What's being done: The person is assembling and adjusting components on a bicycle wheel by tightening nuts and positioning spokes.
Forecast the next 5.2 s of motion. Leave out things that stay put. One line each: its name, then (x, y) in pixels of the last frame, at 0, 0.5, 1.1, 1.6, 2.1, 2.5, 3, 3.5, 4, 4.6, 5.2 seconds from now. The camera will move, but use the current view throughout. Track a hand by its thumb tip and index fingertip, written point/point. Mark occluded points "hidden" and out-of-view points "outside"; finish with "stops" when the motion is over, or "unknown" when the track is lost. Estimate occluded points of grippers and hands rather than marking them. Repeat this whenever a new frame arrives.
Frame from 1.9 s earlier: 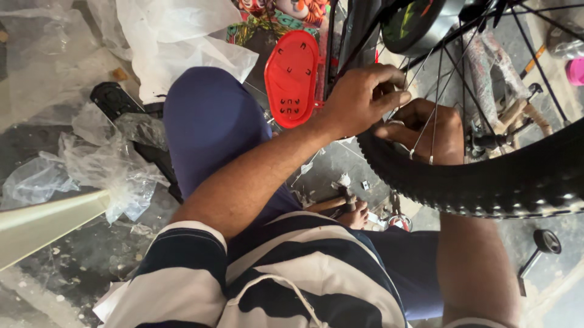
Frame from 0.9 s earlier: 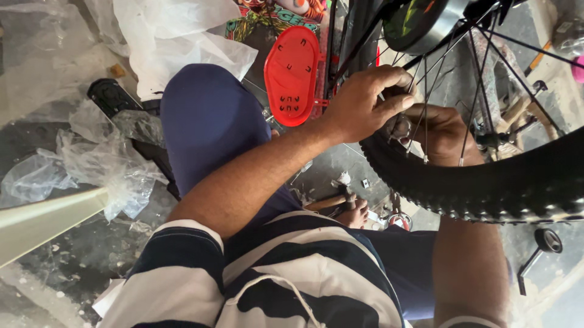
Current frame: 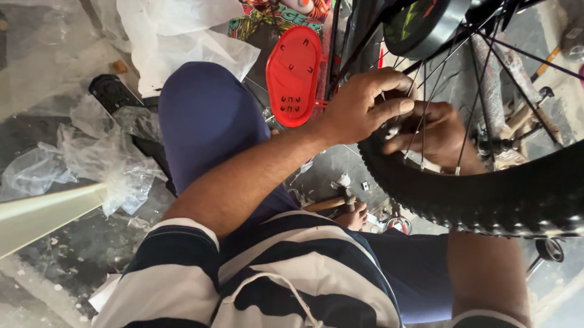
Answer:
bicycle wheel with black knobby tire: (470, 114) (480, 102) (505, 111) (475, 111) (492, 113) (478, 111) (478, 109) (479, 109) (493, 115) (482, 110) (484, 111)
small round metal spoke wrench: (392, 131) (402, 122) hidden hidden hidden hidden hidden hidden hidden hidden hidden
left hand: (412, 106)/(409, 98) (354, 78)/(338, 40) (358, 68)/(343, 62) stops
right hand: (392, 143)/(391, 123) (405, 126)/(409, 114) (578, 198)/outside (389, 185)/(398, 170) (522, 220)/outside (373, 180)/(382, 172) (370, 183)/(378, 180) (366, 189)/(387, 177) (400, 197)/(443, 181) (364, 178)/(376, 169) (372, 198)/(414, 184)

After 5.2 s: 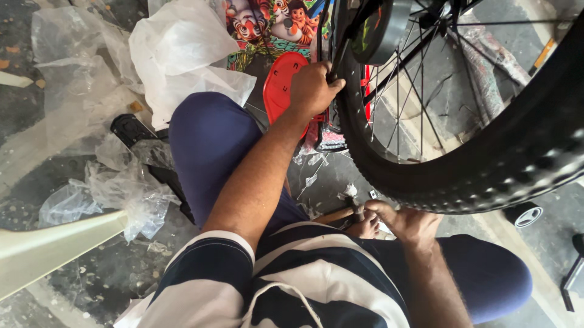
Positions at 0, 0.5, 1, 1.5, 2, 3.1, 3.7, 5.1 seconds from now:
bicycle wheel with black knobby tire: (458, 105) (463, 107) (452, 113) (451, 115) (453, 116) (450, 106) stops
small round metal spoke wrench: hidden hidden (381, 133) (378, 118) (375, 126) (373, 122) (372, 112) (373, 115)
left hand: (344, 82)/(330, 79) (354, 102)/(339, 94) (362, 139)/(357, 144) (360, 131)/(358, 134) (360, 130)/(358, 133) (357, 123)/(348, 109) (370, 114)/(377, 96) (373, 92)/(370, 90)
right hand: (368, 200)/(404, 181) (418, 189)/(430, 174) (383, 129)/(387, 125) (384, 117)/(387, 108) (374, 116)/(384, 112) (370, 123)/(386, 113) (377, 112)/(380, 104) (399, 112)/(378, 99)

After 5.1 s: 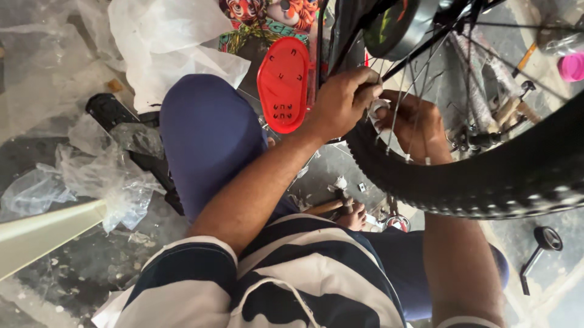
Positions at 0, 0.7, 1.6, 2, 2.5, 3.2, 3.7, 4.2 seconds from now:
small round metal spoke wrench: (379, 110) hidden (388, 131) (389, 131) (382, 129) (383, 132) (391, 130) (387, 119)
left hand: (381, 87)/(377, 84) (383, 88)/(379, 84) (400, 112)/(379, 51) (400, 113)/(378, 53) (398, 109)/(379, 52) (399, 109)/(378, 54) (399, 104)/(380, 53) (390, 90)/(382, 68)
right hand: (407, 109)/(384, 94) (365, 115)/(375, 107) (397, 131)/(388, 123) (394, 131)/(391, 123) (380, 137)/(391, 130) (389, 135)/(380, 122) (390, 136)/(397, 126) (395, 118)/(387, 106)

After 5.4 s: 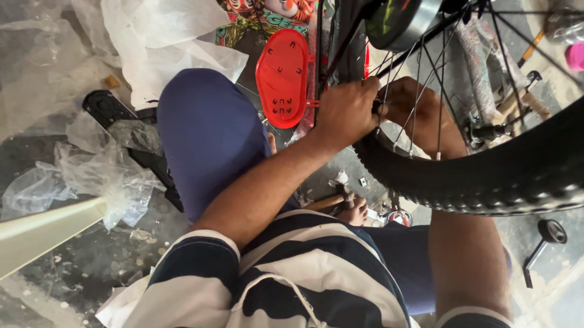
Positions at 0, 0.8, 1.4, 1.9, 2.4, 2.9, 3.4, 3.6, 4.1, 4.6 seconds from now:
bicycle wheel with black knobby tire: (461, 105) (463, 101) (468, 102) (475, 89) (477, 97) (460, 99) (467, 98) (472, 97) (462, 100) (463, 100)
left hand: (390, 113)/(371, 96) (384, 115)/(385, 85) (388, 125)/(377, 105) (344, 67)/(333, 57) (345, 68)/(329, 66) stops
right hand: (384, 110)/(384, 99) (388, 115)/(390, 107) (384, 107)/(387, 97) (434, 85)/(425, 78) (409, 192)/(475, 179) (395, 175)/(402, 163) unknown

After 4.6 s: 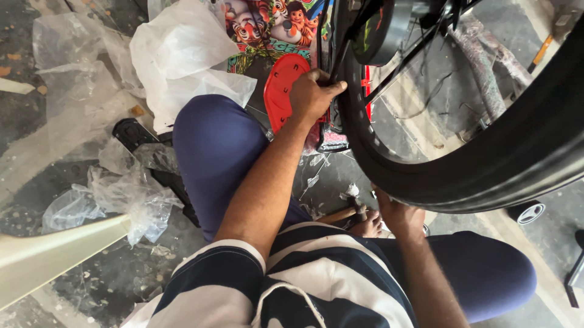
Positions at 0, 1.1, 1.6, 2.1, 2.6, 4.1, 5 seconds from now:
bicycle wheel with black knobby tire: (461, 105) (463, 103) (462, 99) (430, 94) (297, 55) (294, 63) (317, 64)
left hand: (345, 84)/(331, 84) (344, 83)/(330, 83) (345, 81)/(329, 80) (314, 100)/(312, 95) (279, 120)/(286, 110) (296, 173)/(300, 155) (324, 175)/(337, 165)
right hand: (374, 186)/(382, 177) (457, 205)/(538, 187) (361, 183)/(374, 172) (399, 118)/(400, 108) (360, 86)/(365, 87) (352, 79)/(354, 82) (352, 80)/(354, 83)

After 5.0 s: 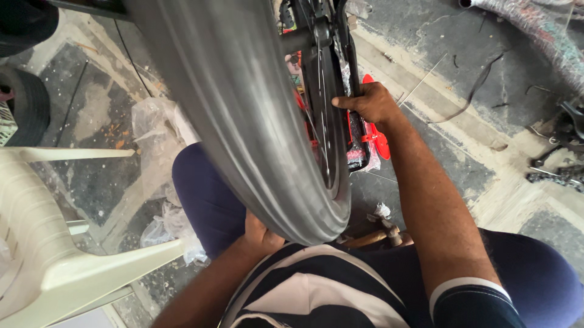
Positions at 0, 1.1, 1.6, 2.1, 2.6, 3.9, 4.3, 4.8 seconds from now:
bicycle wheel with black knobby tire: (255, 109) (234, 103) (225, 110) (230, 114) (223, 117) (253, 132) (288, 132) (245, 121)
small round metal spoke wrench: hidden hidden (342, 145) (345, 143) (340, 146) (322, 153) (356, 173) hidden
left hand: (284, 209)/(291, 200) (306, 123)/(315, 111) (309, 122)/(315, 115) (312, 122)/(316, 119) (310, 127)/(312, 124) (315, 137)/(322, 130) (325, 150)/(332, 139) (318, 155)/(324, 144)
right hand: (337, 104)/(347, 104) (357, 116)/(377, 101) (343, 143)/(343, 132) (342, 145)/(331, 138) (339, 149)/(328, 143) (345, 161)/(342, 145) (354, 188)/(348, 159) (345, 219)/(339, 175)

